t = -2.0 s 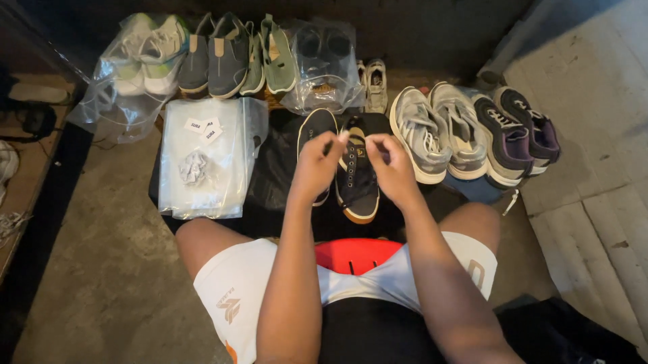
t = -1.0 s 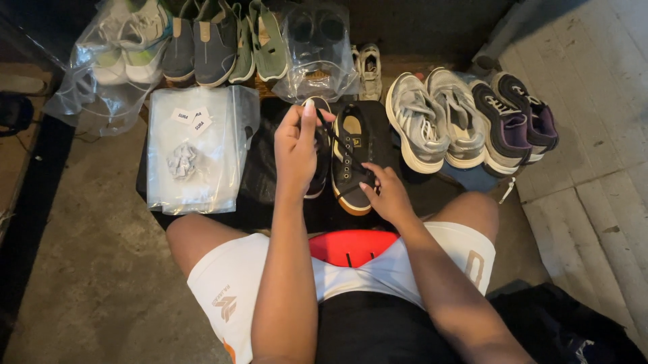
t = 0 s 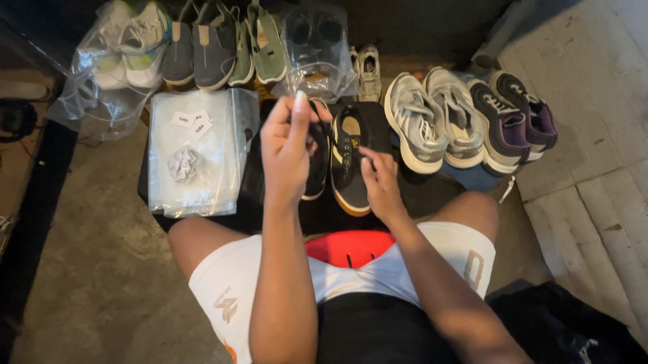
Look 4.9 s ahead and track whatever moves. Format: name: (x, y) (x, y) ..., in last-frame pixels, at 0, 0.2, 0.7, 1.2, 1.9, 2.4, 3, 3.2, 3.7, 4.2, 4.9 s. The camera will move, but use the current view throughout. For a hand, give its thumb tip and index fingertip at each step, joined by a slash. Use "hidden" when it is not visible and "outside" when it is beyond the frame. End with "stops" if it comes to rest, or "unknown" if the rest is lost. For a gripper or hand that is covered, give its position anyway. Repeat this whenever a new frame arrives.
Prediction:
black shoelace: (334, 136) (328, 122) (325, 133) (345, 164) (357, 160) (348, 157) (343, 153) (339, 156) (344, 157) (355, 148) (373, 145)
left hand: (300, 98)/(314, 121) (317, 103)/(327, 126) (250, 105)/(269, 124) (310, 128)/(305, 155) (360, 143)/(342, 159) (342, 124)/(328, 143) (331, 121)/(313, 142) (321, 121)/(303, 140) (330, 121)/(312, 139) (338, 123)/(320, 141) (330, 148)/(303, 135)
right hand: (363, 161)/(359, 150) (353, 148)/(332, 118) (370, 131)/(366, 155) (379, 143)/(373, 158) (356, 172)/(359, 167) (356, 171)/(360, 172) (355, 182)/(356, 171) (356, 183)/(358, 170) (358, 177)/(363, 170) (367, 160)/(368, 162) (379, 117)/(387, 136)

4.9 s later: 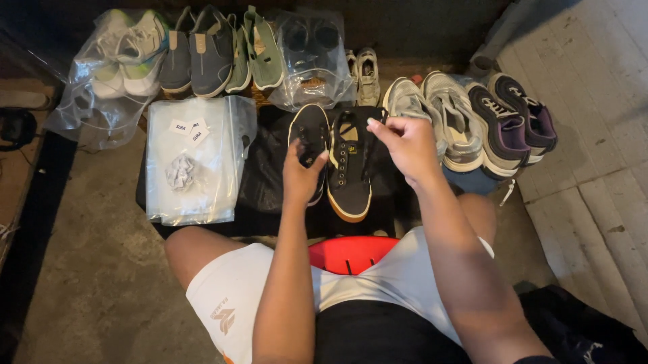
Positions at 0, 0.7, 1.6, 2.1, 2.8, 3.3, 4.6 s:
black shoelace: (369, 152) (366, 129) (359, 163) (363, 162) (364, 163) (363, 168) (362, 117)
left hand: (326, 154)/(299, 141) (376, 166)/(374, 160) (367, 150)/(365, 151) (359, 148)/(357, 142) (368, 169)/(363, 173) (359, 153)/(361, 153) (355, 89)/(360, 93)
right hand: (374, 123)/(382, 142) (367, 75)/(372, 92) (365, 182)/(363, 170) (363, 174)/(364, 177) (377, 170)/(371, 156) (364, 176)/(364, 174) (364, 91)/(364, 96)

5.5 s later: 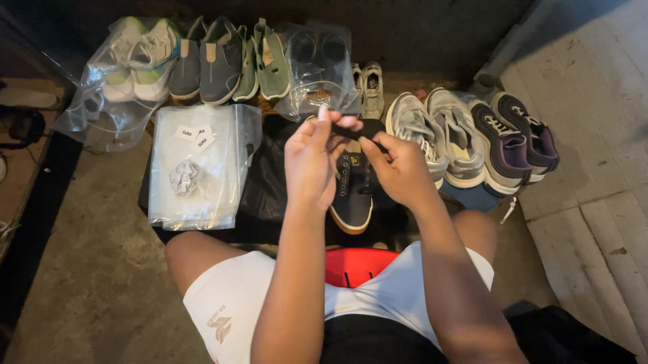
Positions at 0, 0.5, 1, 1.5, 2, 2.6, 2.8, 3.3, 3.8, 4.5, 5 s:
black shoelace: (350, 133) (350, 152) (352, 165) (361, 171) (351, 165) (358, 153) (357, 153) (354, 165) (349, 167) stops
left hand: (325, 108)/(340, 116) (303, 129)/(320, 144) (308, 138)/(325, 154) (356, 152)/(367, 184) (338, 147)/(366, 148) (353, 144)/(371, 145) (353, 148)/(367, 142) (346, 148)/(357, 144) (345, 146)/(352, 143) (339, 146)/(347, 145) (349, 147)/(356, 154)
right hand: (365, 144)/(370, 162) (374, 153)/(358, 136) (364, 171)/(364, 196) (369, 139)/(350, 143) (350, 174)/(347, 169) (365, 147)/(353, 161) (360, 151)/(354, 171) (356, 161)/(353, 182) (353, 161)/(349, 182) (353, 167)/(349, 185) (358, 165)/(354, 183)

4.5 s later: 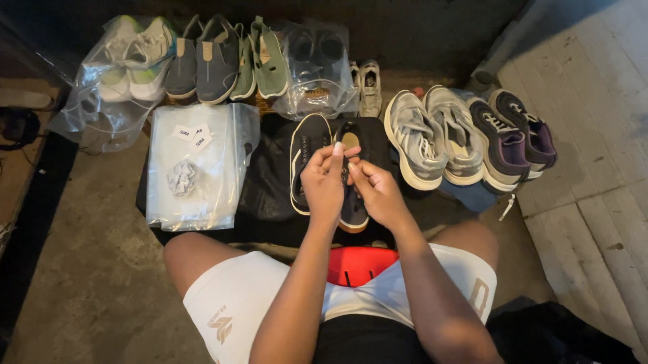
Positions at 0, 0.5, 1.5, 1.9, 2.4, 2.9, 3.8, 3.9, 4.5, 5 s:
black shoelace: (347, 169) (350, 169) (355, 162) (356, 163) (354, 167) (356, 171) (357, 164) (353, 162) (363, 171) (363, 176)
left hand: (339, 146)/(346, 144) (349, 147)/(356, 154) (349, 157)/(355, 177) (352, 160)/(355, 183) (334, 160)/(335, 171) (337, 153)/(344, 172) (328, 152)/(332, 166) (319, 146)/(322, 165) (361, 156)/(356, 168) (361, 150)/(361, 166)
right hand: (352, 167)/(348, 185) (357, 165)/(354, 182) (358, 167)/(361, 184) (356, 168)/(359, 185) (378, 158)/(376, 176) (377, 158)/(374, 176) (379, 156)/(377, 175) (381, 156)/(377, 174) (366, 155)/(364, 171) (351, 207)/(357, 181)

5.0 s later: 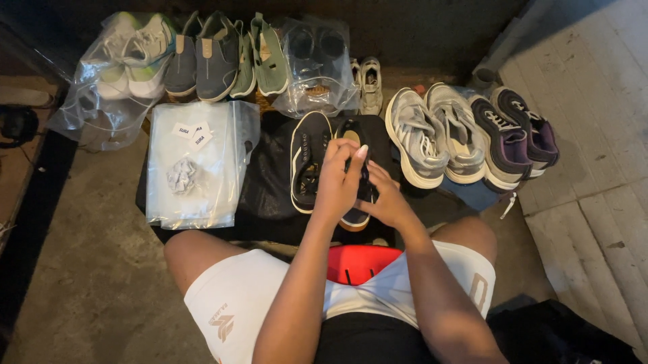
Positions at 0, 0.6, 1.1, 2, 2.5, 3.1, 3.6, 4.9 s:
black shoelace: (364, 174) (361, 155) (372, 147) (373, 115) (377, 97) (365, 149) (353, 170) (375, 162)
left hand: (362, 149)/(363, 164) (359, 126)/(354, 148) (381, 127)/(367, 141) (345, 118)/(355, 122) (370, 160)/(371, 174) (337, 145)/(345, 163) (335, 134)/(346, 150) (383, 173)/(376, 166)
right hand: (352, 206)/(358, 179) (350, 202)/(356, 175) (370, 146)/(356, 137) (374, 28)/(359, 36) outside/(366, 0) (380, 140)/(381, 137) (362, 188)/(363, 182) (378, 132)/(371, 136)

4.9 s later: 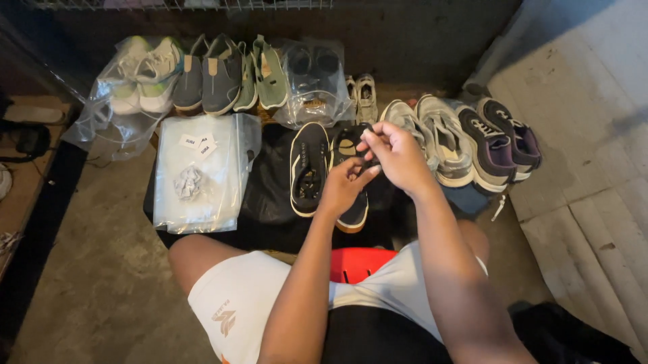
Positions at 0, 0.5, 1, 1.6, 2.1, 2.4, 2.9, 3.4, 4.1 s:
black shoelace: (366, 162) (355, 162) (360, 171) (360, 172) (358, 175) (358, 175) (360, 177) (359, 174) (354, 157)
left hand: (374, 172)/(368, 166) (353, 156)/(355, 158) (362, 148)/(363, 156) (360, 147)/(359, 157) (361, 147)/(360, 157) (362, 147)/(362, 156) (363, 147)/(363, 156) (362, 148)/(359, 155) (346, 143)/(346, 151)
right hand: (366, 132)/(361, 137) (394, 149)/(388, 137) (360, 185)/(360, 181) (356, 190)/(356, 186) (354, 192)/(356, 189) (352, 193)/(358, 195) (352, 195)/(355, 194) (362, 190)/(361, 190) (362, 164)/(361, 167)

